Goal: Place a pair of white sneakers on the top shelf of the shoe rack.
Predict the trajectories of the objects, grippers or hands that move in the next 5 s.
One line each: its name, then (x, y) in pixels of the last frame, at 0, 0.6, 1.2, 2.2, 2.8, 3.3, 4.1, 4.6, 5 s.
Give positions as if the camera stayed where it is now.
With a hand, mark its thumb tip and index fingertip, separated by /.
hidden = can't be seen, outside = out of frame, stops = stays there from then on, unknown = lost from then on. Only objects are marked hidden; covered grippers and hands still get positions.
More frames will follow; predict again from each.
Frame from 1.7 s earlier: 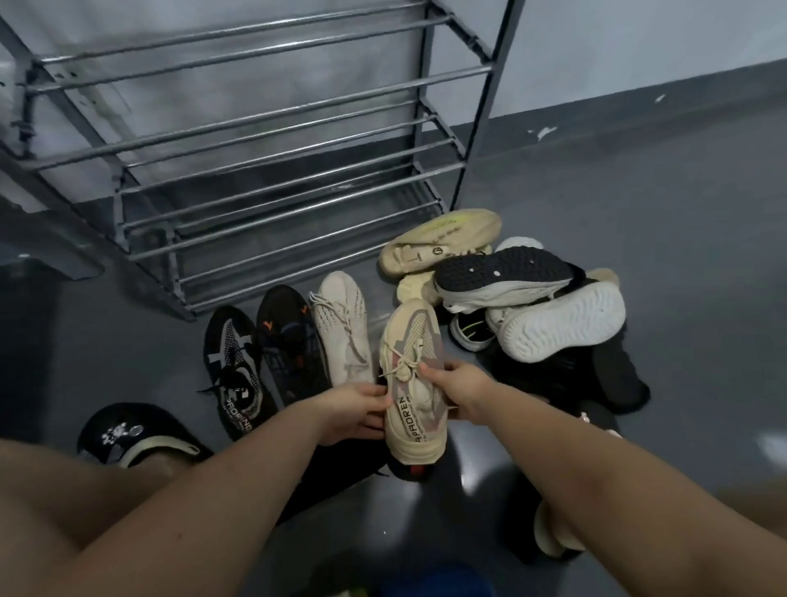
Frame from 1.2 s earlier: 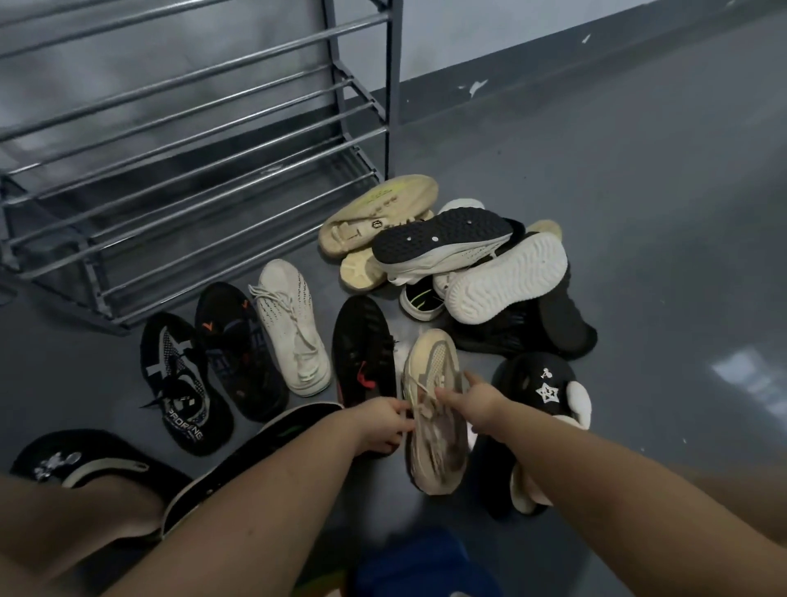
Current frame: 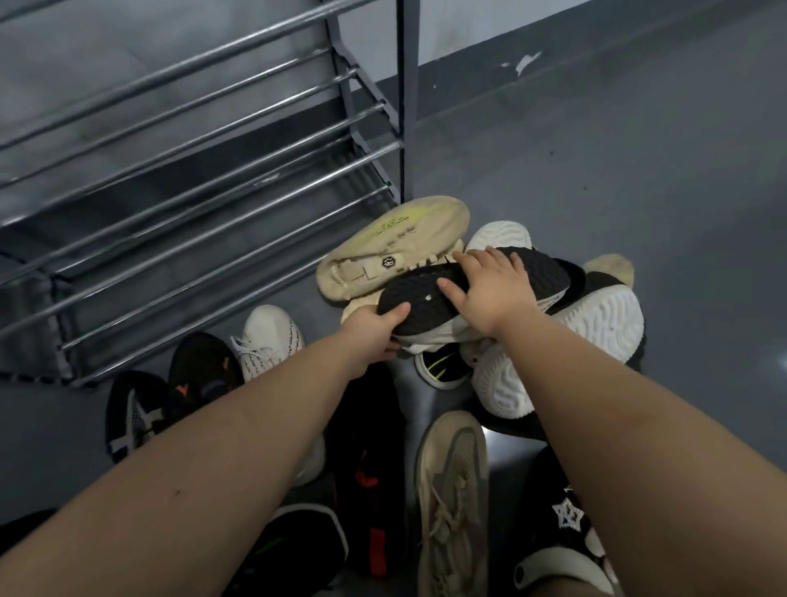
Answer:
white sneaker with green heel stripe: (467, 297) (364, 335) (207, 413) (262, 462) (310, 406) (338, 375) (350, 378) (339, 387) (305, 396)
white sneaker with green heel stripe: (271, 345) (271, 345) (271, 345) (271, 345) (271, 345) (271, 345) (297, 380) (284, 387) (253, 387)
left hand: (409, 304)/(402, 314) (291, 347)/(283, 312) (145, 439)/(123, 403) (250, 507)/(273, 494) (285, 459)/(307, 452) (261, 456)/(252, 434) (266, 425)/(262, 423) (234, 441)/(244, 424) (179, 464)/(199, 436)
right hand: (440, 276)/(455, 247) (323, 328)/(376, 301) (171, 426)/(270, 360) (263, 533)/(268, 504) (303, 490)/(338, 426) (339, 435)/(372, 387) (363, 428)/(383, 409) (350, 426)/(359, 419) (319, 448)/(326, 440)

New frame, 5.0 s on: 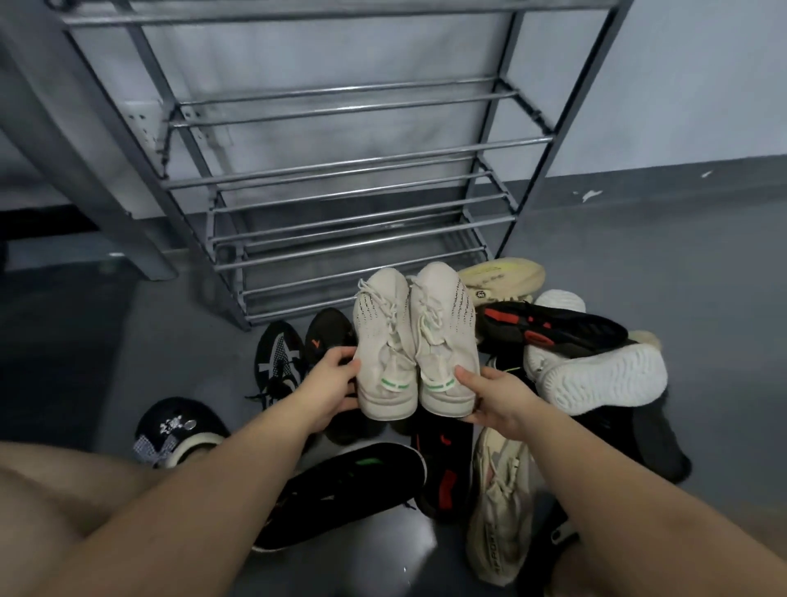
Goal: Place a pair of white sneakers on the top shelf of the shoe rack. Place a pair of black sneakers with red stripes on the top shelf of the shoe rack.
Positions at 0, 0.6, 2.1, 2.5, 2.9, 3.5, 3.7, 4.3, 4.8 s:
white sneaker with green heel stripe: (444, 338) (491, 218) outside outside outside outside outside hidden hidden
white sneaker with green heel stripe: (385, 342) (404, 210) outside outside outside outside outside hidden hidden
black sneaker with red stripes: (550, 330) (550, 330) (550, 330) (550, 330) (550, 330) (550, 330) (550, 330) (550, 330) (551, 309)
left hand: (359, 357)/(364, 351) (367, 235)/(374, 229) outside outside outside (383, 179)/(382, 115) (433, 277)/(426, 224) (476, 337)/(469, 301) (495, 314)/(478, 312)
right hand: (453, 368)/(451, 371) (509, 246)/(502, 262) outside outside outside (423, 207)/(429, 134) (476, 310)/(480, 251) (533, 344)/(544, 307) (560, 317)/(578, 307)

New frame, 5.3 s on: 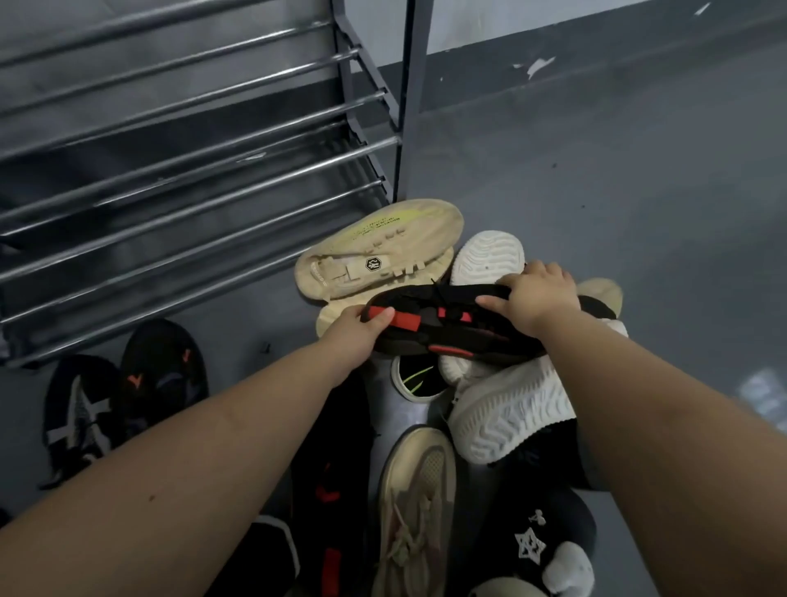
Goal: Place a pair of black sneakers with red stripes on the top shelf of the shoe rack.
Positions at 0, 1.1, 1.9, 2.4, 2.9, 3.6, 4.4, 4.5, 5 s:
black sneaker with red stripes: (453, 322) outside (206, 504) (210, 507) (200, 525) (205, 545) (251, 485) stops
black sneaker with red stripes: (332, 490) (332, 490) (318, 489) (302, 497) (318, 506) (227, 545) (127, 521) (130, 518) (119, 535)
left hand: (391, 305)/(377, 310) (141, 513)/(152, 493) (212, 538)/(207, 523) (215, 556)/(216, 530) (208, 570)/(227, 540) (191, 523)/(231, 510) (122, 568)/(146, 528) (122, 563)/(145, 526) (113, 572)/(137, 535)
right hand: (479, 294)/(503, 279) (220, 430)/(268, 355) (325, 524)/(356, 525) (318, 557)/(360, 515) (354, 528)/(375, 491) (280, 545)/(268, 537) (246, 540)/(270, 538) (243, 548)/(267, 539) (247, 544)/(280, 524)

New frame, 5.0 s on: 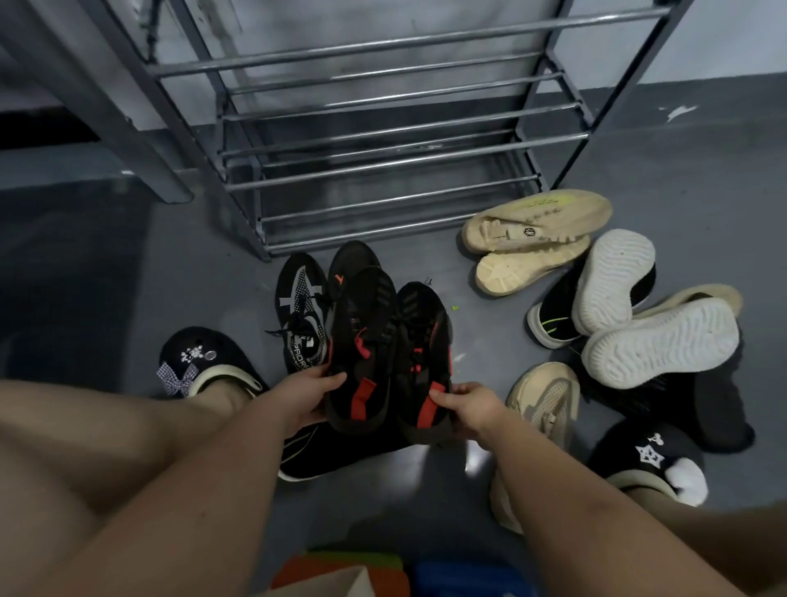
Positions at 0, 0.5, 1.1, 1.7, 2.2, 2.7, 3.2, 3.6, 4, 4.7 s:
black sneaker with red stripes: (423, 361) (457, 338) (575, 246) outside outside outside outside outside outside outside
black sneaker with red stripes: (363, 350) (389, 333) (474, 242) outside outside outside outside outside outside outside
left hand: (346, 378)/(352, 367) (371, 364)/(379, 354) (455, 265)/(463, 265) outside outside outside outside outside outside (555, 95)/outside
right hand: (425, 394)/(437, 398) (467, 379)/(467, 375) (603, 282)/(604, 287) unknown

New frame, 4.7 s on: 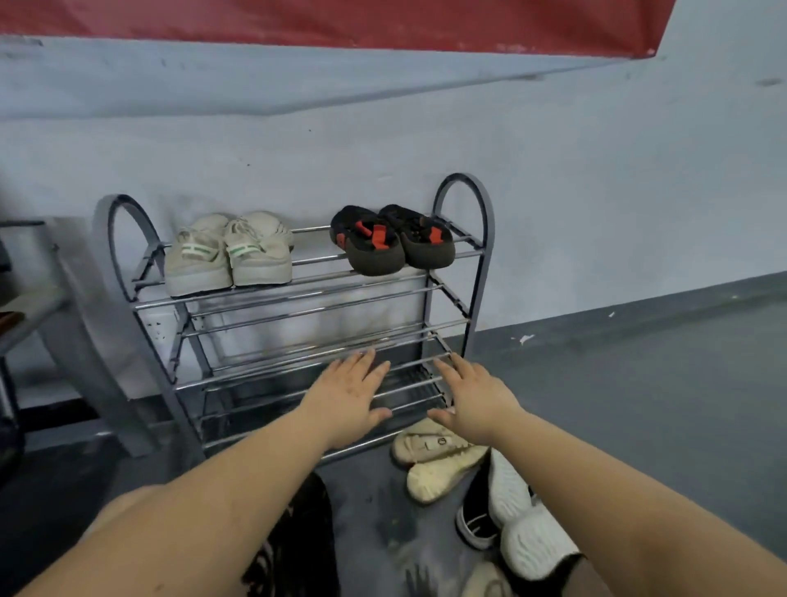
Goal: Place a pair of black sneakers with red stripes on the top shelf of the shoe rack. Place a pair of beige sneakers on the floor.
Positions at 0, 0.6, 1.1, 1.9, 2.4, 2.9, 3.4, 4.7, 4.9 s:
beige sneaker with neon yellow streak: (428, 442) (428, 442) (428, 442) (440, 435) (442, 435) (410, 477) (376, 538) (367, 469) (364, 472)
beige sneaker with gray panels: (443, 474) (443, 474) (443, 474) (443, 474) (443, 474) (443, 474) (443, 474) (444, 458) (418, 465)
left hand: (392, 405)/(389, 353) (404, 498)/(400, 451) (404, 463)/(404, 426) (421, 452)/(404, 437) (422, 431)/(394, 432) (379, 488)/(366, 491) (354, 564)/(348, 560) (358, 500)/(353, 499) (353, 502)/(350, 498)
right hand: (426, 405)/(434, 351) (440, 513)/(449, 465) (449, 447)/(455, 415) (463, 428)/(480, 401) (472, 408)/(485, 404) (441, 426)/(445, 419) (406, 476)/(413, 460) (409, 479)/(454, 481) (392, 492)/(408, 489)

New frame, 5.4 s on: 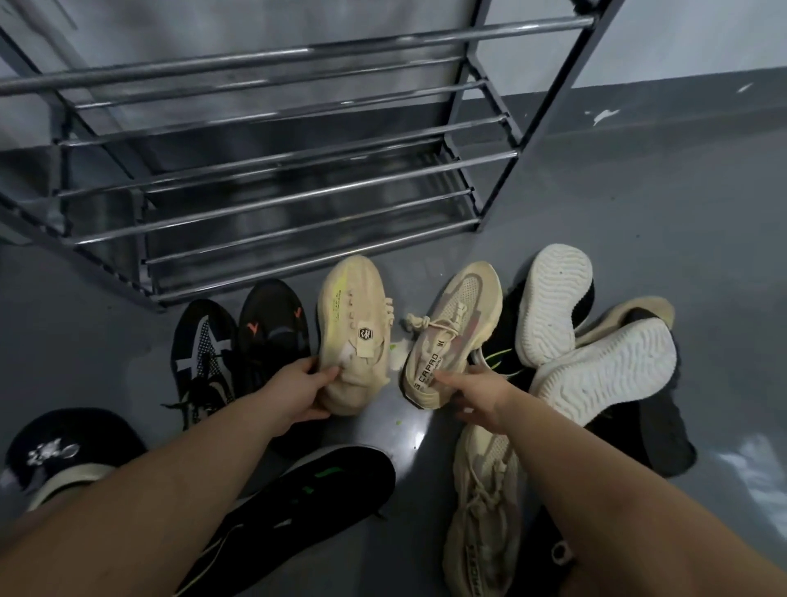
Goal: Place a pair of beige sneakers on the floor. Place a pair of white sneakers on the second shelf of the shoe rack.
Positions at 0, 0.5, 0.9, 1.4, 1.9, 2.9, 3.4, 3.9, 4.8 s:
beige sneaker with neon yellow streak: (353, 334) (377, 321) (377, 328) (383, 334) stops
white sneaker with white ridged sole: (604, 373) (604, 373) (604, 373) (604, 373) (640, 384) (522, 362) (351, 337) (368, 392) (307, 458)
left hand: (338, 367)/(333, 360) (359, 358)/(352, 347) (363, 364)/(359, 367) (398, 415)/(393, 363) (523, 405)/(499, 360) (447, 350)/(434, 335) (331, 358)/(285, 329) (325, 377)/(297, 360) (316, 465)/(322, 460)
right hand: (427, 371)/(443, 369) (405, 374)/(438, 362) (447, 400)/(461, 368) (470, 430)/(483, 368) (570, 385)/(575, 347) (488, 354)/(513, 320) (401, 304)/(445, 297) (351, 391)/(354, 367) (319, 467)/(324, 428)

